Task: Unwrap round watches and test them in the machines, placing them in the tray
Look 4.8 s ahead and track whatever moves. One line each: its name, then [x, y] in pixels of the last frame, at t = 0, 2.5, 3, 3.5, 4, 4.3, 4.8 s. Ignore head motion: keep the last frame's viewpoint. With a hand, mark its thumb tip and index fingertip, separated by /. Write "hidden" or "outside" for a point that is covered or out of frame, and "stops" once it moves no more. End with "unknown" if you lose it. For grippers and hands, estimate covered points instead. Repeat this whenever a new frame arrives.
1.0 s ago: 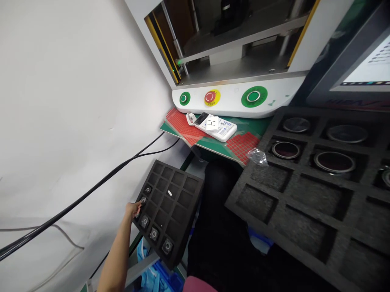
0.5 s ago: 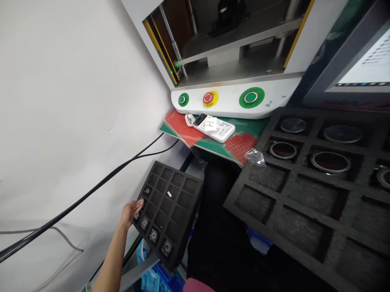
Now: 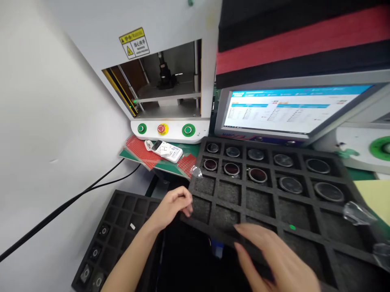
round black smartwatch body: [104, 231] hidden hidden hidden [152, 214] [152, 204] [151, 200]
right hand: [243, 248]/[236, 237] outside outside [337, 222]/[323, 216] [211, 175]/[209, 179] [185, 157]/[187, 156] [184, 160]/[185, 159]

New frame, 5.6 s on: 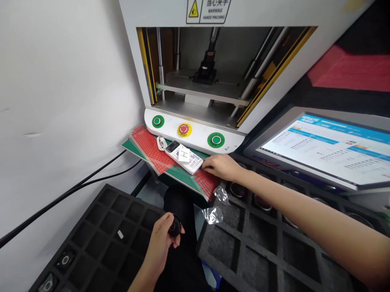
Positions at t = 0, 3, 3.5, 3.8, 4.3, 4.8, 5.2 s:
round black smartwatch body: [174, 228] outside outside outside outside outside outside
left hand: [178, 211]/[178, 228] outside outside outside unknown

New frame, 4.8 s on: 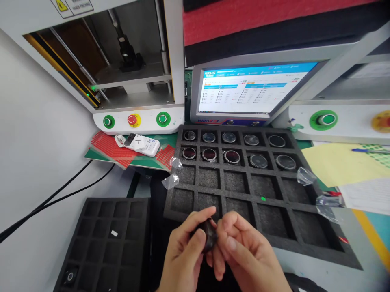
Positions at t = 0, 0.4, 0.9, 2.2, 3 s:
round black smartwatch body: [207, 236] [212, 248] [226, 243] [232, 264] [226, 266]
left hand: [208, 230]/[215, 212] [216, 229]/[223, 238] [235, 249]/[244, 242] [221, 264]/[236, 253] [215, 267]/[235, 249]
right hand: [222, 235]/[223, 241] [217, 252]/[208, 236] [234, 247]/[222, 232] [233, 272]/[222, 261] [228, 279]/[218, 271]

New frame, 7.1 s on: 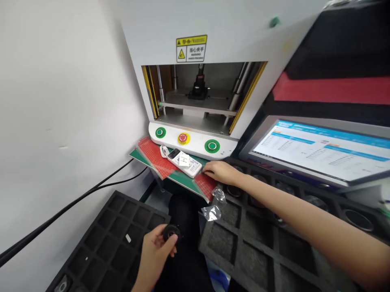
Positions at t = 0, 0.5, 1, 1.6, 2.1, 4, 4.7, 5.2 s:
round black smartwatch body: [171, 234] [189, 232] [190, 235] [191, 238] [216, 249] [284, 285] outside outside
left hand: [179, 234]/[176, 235] [195, 235]/[194, 236] [197, 238]/[195, 238] [199, 239]/[196, 241] [218, 256]/[220, 241] outside/[277, 267] unknown
right hand: [201, 174]/[202, 173] [200, 176]/[202, 175] [200, 177]/[202, 175] [199, 176]/[201, 174] [248, 250]/[256, 268] unknown

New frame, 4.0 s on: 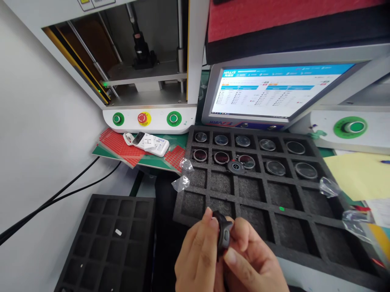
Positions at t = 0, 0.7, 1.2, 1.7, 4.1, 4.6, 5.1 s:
round black smartwatch body: [236, 167] [236, 167] [236, 167] [236, 167] [236, 167] [236, 167] [246, 150]
round black smartwatch body: [222, 234] [233, 254] [241, 270] [251, 285] [269, 269] [332, 260] outside

